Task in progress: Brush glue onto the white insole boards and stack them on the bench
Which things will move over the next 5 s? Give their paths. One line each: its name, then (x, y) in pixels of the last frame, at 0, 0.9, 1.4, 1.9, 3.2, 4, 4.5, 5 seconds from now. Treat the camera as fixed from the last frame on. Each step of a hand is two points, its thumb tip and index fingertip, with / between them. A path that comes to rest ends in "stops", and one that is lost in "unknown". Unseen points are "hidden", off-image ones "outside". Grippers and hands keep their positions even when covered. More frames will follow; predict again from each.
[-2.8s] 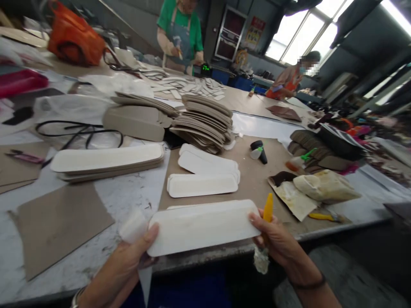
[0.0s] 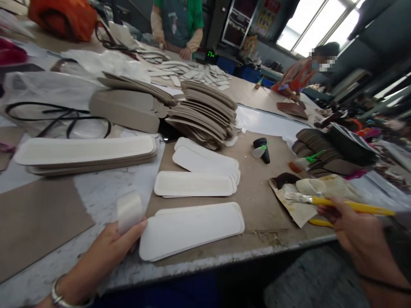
yellow-handled glue brush: hidden (184, 238) (214, 232) (253, 222) (189, 283) (173, 248) (186, 237) (176, 226)
translucent white fabric strip: (130, 212) (123, 217) (124, 216) (127, 216) (97, 229) (157, 254) (175, 268) (190, 246)
left hand: (150, 220)/(136, 241) (146, 232)/(145, 242) (146, 233)/(145, 241) (147, 232)/(145, 240) (128, 227)/(135, 230) (170, 292)/(179, 295) (128, 247)/(134, 249) (142, 250)/(138, 258)

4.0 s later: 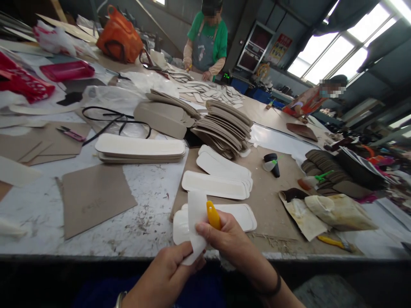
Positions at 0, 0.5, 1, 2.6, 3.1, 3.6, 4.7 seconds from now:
yellow-handled glue brush: (214, 219) (217, 218) (202, 215) (250, 217) (248, 216) (264, 222) (267, 235)
white insole board: (222, 218) (222, 218) (222, 218) (222, 218) (211, 223) (216, 223) (209, 224)
translucent white fabric strip: (197, 227) (210, 239) (214, 234) (204, 225) (201, 228) (206, 227) (206, 225)
left hand: (206, 256)/(208, 266) (173, 220)/(171, 226) (179, 226)/(173, 235) (184, 223)/(171, 232) unknown
right hand: (195, 224)/(202, 235) (200, 227)/(204, 232) (195, 229)/(205, 227) (242, 216)/(245, 218) (241, 216)/(243, 218) (257, 219)/(259, 224) (253, 218)/(256, 229)

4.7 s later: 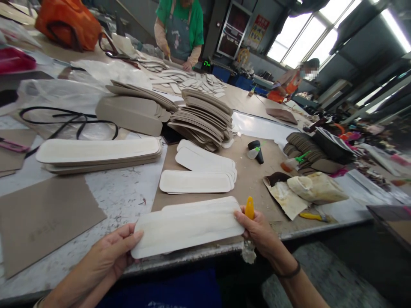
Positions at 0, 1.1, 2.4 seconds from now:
yellow-handled glue brush: (249, 226) (253, 192) (248, 212)
white insole board: (188, 226) (196, 187) (196, 187)
translucent white fabric strip: (188, 226) (196, 187) (196, 187)
right hand: (234, 211)/(240, 221) (243, 187)/(247, 198) (244, 208)/(242, 210)

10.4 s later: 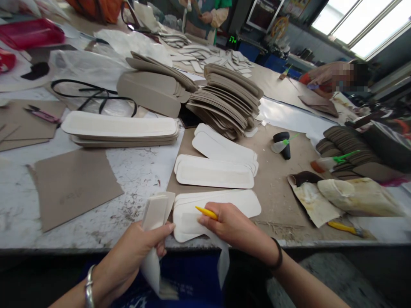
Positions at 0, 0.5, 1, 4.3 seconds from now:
yellow-handled glue brush: (211, 214) (200, 211) (205, 217) (267, 228)
white insole board: (217, 213) (217, 213) (217, 213) (191, 224)
bundle of white fabric strips: (155, 227) (160, 220) (162, 221) (128, 222)
translucent white fabric strip: (215, 239) (217, 237) (221, 241) (190, 222)
left hand: (179, 222)/(171, 234) (184, 218)/(167, 240) (182, 217)/(165, 238) (154, 224)/(131, 246)
right hand: (200, 219)/(208, 226) (196, 214)/(201, 216) (204, 222)/(211, 222) (250, 212)/(258, 225)

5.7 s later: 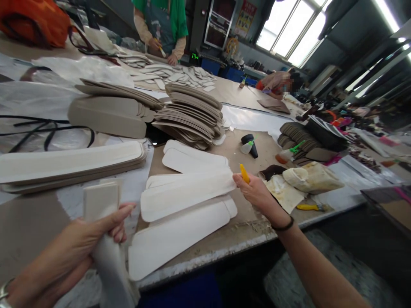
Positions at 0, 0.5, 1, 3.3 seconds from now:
bundle of white fabric strips: (104, 218) (126, 253) (112, 239) hidden
stack of white insole boards: (183, 182) (183, 182) (183, 182) (196, 180)
left hand: (132, 213)/(128, 219) (146, 250)/(132, 264) (142, 227)/(119, 253) unknown

